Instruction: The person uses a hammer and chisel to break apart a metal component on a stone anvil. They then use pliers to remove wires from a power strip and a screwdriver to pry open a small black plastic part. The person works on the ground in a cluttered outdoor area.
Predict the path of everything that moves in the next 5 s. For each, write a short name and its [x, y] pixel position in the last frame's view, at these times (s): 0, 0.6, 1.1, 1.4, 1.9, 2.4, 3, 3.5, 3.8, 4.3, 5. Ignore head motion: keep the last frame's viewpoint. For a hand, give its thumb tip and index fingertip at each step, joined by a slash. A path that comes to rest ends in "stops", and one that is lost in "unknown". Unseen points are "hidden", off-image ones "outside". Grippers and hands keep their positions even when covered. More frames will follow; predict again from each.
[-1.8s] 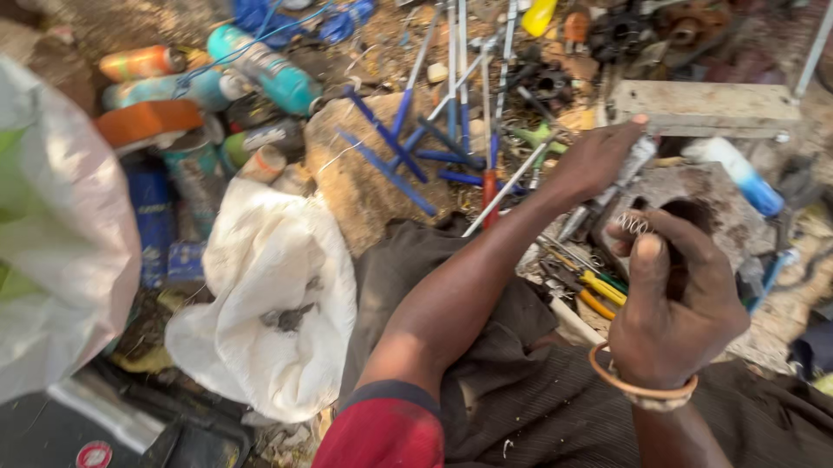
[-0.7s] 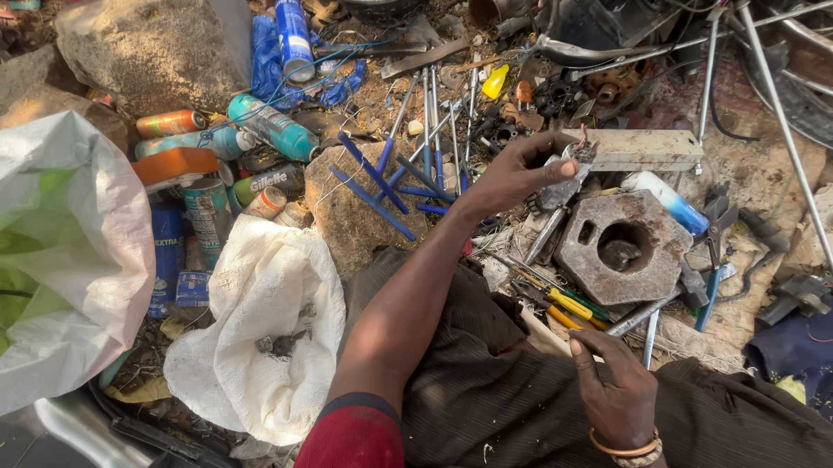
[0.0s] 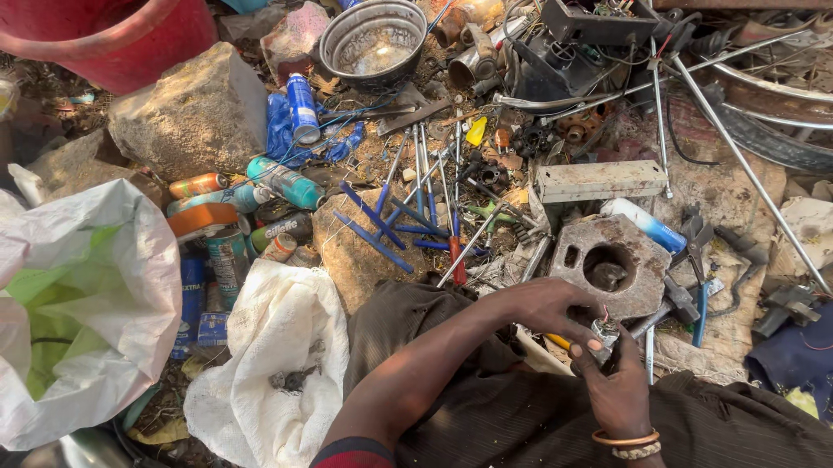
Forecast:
grey metal component with red wires: [603, 338] [527, 93] hidden hidden hidden hidden hidden hidden hidden hidden hidden
bunch of blue T-handle wrenches with a red screwdriver: [414, 202] [414, 202] [414, 202] [414, 202] [414, 202] [414, 202] [411, 200] [426, 199] [421, 205] [431, 198] [433, 205]
left hand: [595, 351]/[599, 316] [422, 179]/[426, 179] [460, 176]/[469, 183] [493, 278]/[473, 276] [445, 303]/[423, 287] [461, 239]/[457, 237] [401, 146]/[393, 156] [453, 160]/[395, 148] [441, 167]/[403, 149] [443, 174]/[425, 172] [448, 176]/[441, 179]
right hand: [574, 349]/[608, 325] [545, 164]/[538, 89] [581, 372]/[572, 340] [638, 453]/[623, 412] outside/[645, 421] [621, 374]/[620, 354] [615, 379]/[619, 359] [617, 382]/[617, 357] [621, 379]/[626, 355] [624, 379]/[627, 356] [617, 373]/[621, 353]

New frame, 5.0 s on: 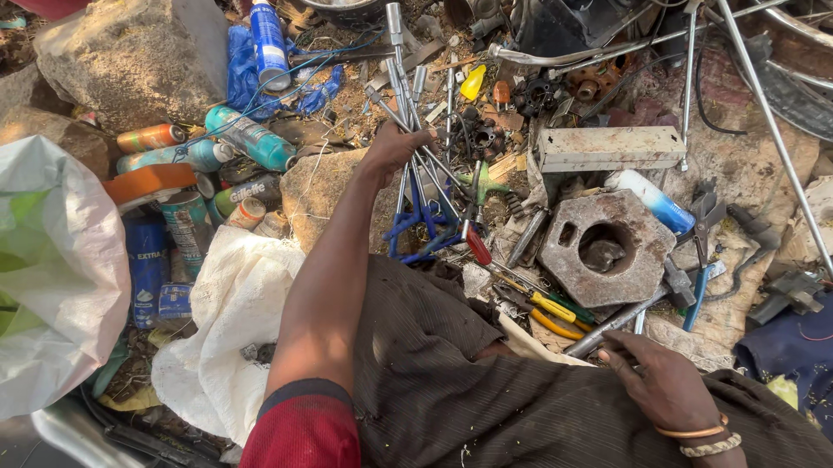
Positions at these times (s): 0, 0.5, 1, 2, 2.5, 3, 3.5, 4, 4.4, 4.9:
bunch of blue T-handle wrenches with a red screwdriver: [419, 169] [400, 143] [287, 120] [304, 122] stops
black cable with plastic switch: [462, 181] [462, 181] [462, 181] [462, 181] [415, 171] [473, 52] [369, 146] [361, 219] [344, 213] [385, 181]
round black coil part: [479, 138] [479, 138] [479, 138] [479, 138] [479, 138] [474, 146] [491, 179] [484, 179] [484, 179] [481, 189]
left hand: [437, 136]/[429, 137] [395, 59]/[400, 99] [358, 13]/[353, 16] [369, 194]/[349, 177] [414, 189]/[394, 188] [487, 27]/[483, 25] [382, 140]/[368, 138] [478, 234]/[459, 208] [446, 224]/[437, 216] [462, 204]/[454, 204]
right hand: [600, 358]/[607, 336] [606, 355]/[616, 335] [614, 362]/[620, 340] [610, 364]/[617, 343] [611, 360]/[617, 339] [598, 356]/[606, 339] [606, 364]/[620, 347] [537, 347]/[540, 333] [538, 325]/[547, 314] [678, 288]/[705, 275]

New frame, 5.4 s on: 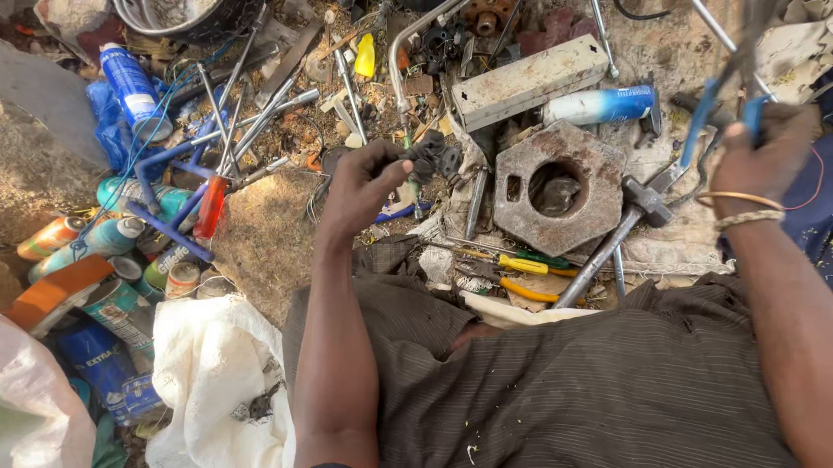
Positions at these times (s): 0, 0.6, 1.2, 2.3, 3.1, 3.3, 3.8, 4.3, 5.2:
black cable with plastic switch: [377, 166] [360, 163] [394, 158] [421, 150] [268, 106] [148, 189] outside outside hidden
round black coil part: [432, 156] [430, 181] [431, 182] [442, 170] [426, 165] stops
blue-handled metal snips: [735, 78] [561, 172] [506, 213] [455, 216] [541, 255] [605, 236] [637, 193] [616, 188] [623, 188]
white and green plastic sack: [39, 396] [39, 396] [39, 396] [39, 396] [39, 396] [39, 396] [39, 396] outside outside
left hand: [404, 163]/[401, 170] [398, 154]/[393, 164] [412, 149]/[403, 163] [435, 154]/[427, 162] [244, 137]/[271, 126] [129, 221]/[164, 196] outside outside outside
right hand: [738, 127]/[768, 108] [552, 238]/[534, 192] [506, 270]/[522, 211] [457, 246]/[483, 196] [539, 299]/[553, 232] [599, 282]/[617, 215] [620, 236]/[601, 223] [590, 233]/[613, 211] [600, 233]/[616, 203]

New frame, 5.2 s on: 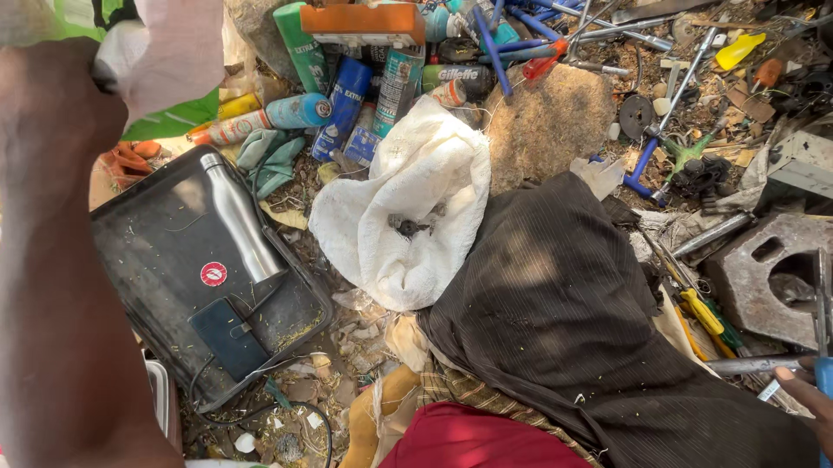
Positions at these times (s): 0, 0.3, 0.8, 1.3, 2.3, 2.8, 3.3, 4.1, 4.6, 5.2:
blue-handled metal snips: [824, 344] [824, 347] [824, 351] outside outside outside outside [807, 324] [790, 320] outside
white and green plastic sack: [130, 58] [180, 118] [270, 95] stops
cream power strip: [804, 162] [804, 162] [804, 162] [804, 162] [832, 181] [830, 180] [749, 166] [736, 146] [725, 164] [743, 164]
left hand: [108, 79]/[105, 69] [211, 91]/[193, 93] [413, 153]/[397, 130] [623, 286]/[634, 256] [776, 196]/[816, 144] [775, 218]/[753, 158] [750, 211]/[758, 203] [744, 228]/[773, 182] [717, 239]/[741, 203] [735, 198]/[742, 198]
right hand: [766, 359]/[794, 351] [760, 350]/[793, 347] [770, 375]/[825, 354] outside outside [825, 408]/outside outside [731, 323]/[781, 293] [738, 311]/[805, 306] [785, 273]/outside

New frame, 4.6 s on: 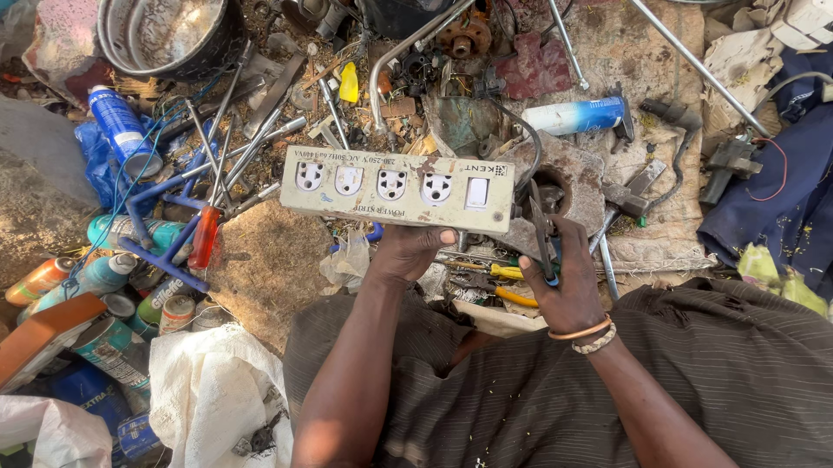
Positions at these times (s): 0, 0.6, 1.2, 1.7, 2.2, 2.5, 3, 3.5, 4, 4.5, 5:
blue-handled metal snips: [544, 247] [520, 198] [492, 190] [501, 241] [506, 207] [494, 221] [535, 232] [563, 273] [679, 229] outside outside
cream power strip: [397, 189] [402, 185] [400, 180] [387, 175] [410, 180] [400, 180] [389, 174] [383, 153] stops
dark power cord: [527, 130] [508, 120] [484, 119] [475, 140] [467, 107] [454, 111] [428, 131] [452, 149] [455, 153] [530, 201] [624, 181]
left hand: [451, 236]/[444, 189] [423, 209]/[443, 184] [412, 196]/[441, 173] [413, 188]/[430, 172] [415, 187]/[447, 174] [399, 183]/[435, 167] [393, 173]/[427, 168] [428, 175]/[456, 160] [455, 208]/[459, 168] [618, 297]/[609, 280] [507, 215]/[514, 201]
right hand: [521, 260]/[549, 216] [514, 212]/[536, 164] [511, 215]/[518, 174] [485, 270]/[483, 246] [503, 218]/[522, 178] [490, 265]/[483, 228] [523, 277]/[515, 241] [582, 311]/[536, 253] [686, 256]/[674, 204] [579, 273]/[556, 232] [699, 199]/[775, 124]

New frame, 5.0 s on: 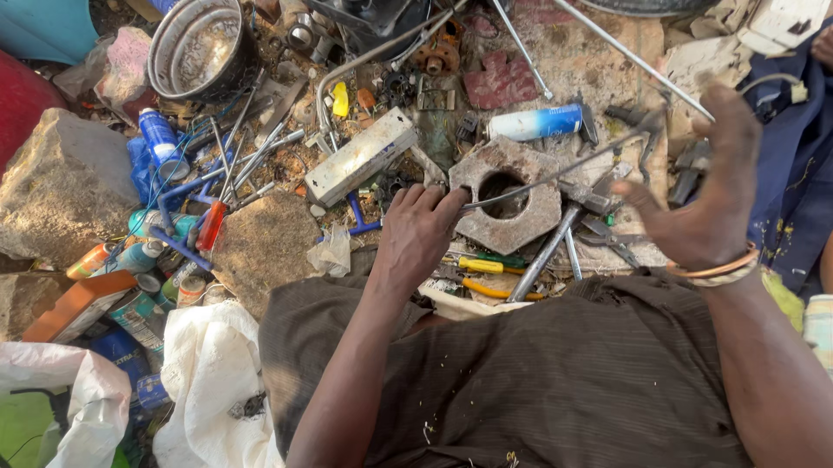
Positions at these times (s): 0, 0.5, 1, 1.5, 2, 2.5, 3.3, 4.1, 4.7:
dark power cord: [553, 175] [625, 96] [550, 204] [546, 217] [568, 207] [565, 213] [539, 245] [1, 442] [1, 442]
left hand: [453, 207]/[459, 195] [416, 186]/[401, 198] [515, 170]/[519, 165] [518, 178]/[522, 177] [543, 214]/[562, 243] [487, 223]/[490, 219] [536, 258]/[554, 243] [110, 403]/[84, 399] [333, 259]/[331, 246]
right hand: [597, 186]/[661, 118] [768, 116]/[731, 142] [572, 211]/[542, 218] [616, 204]/[589, 233] [596, 181]/[591, 176] [591, 201]/[589, 193] [566, 201]/[570, 197] [577, 184]/[600, 190] [562, 224]/[574, 209]

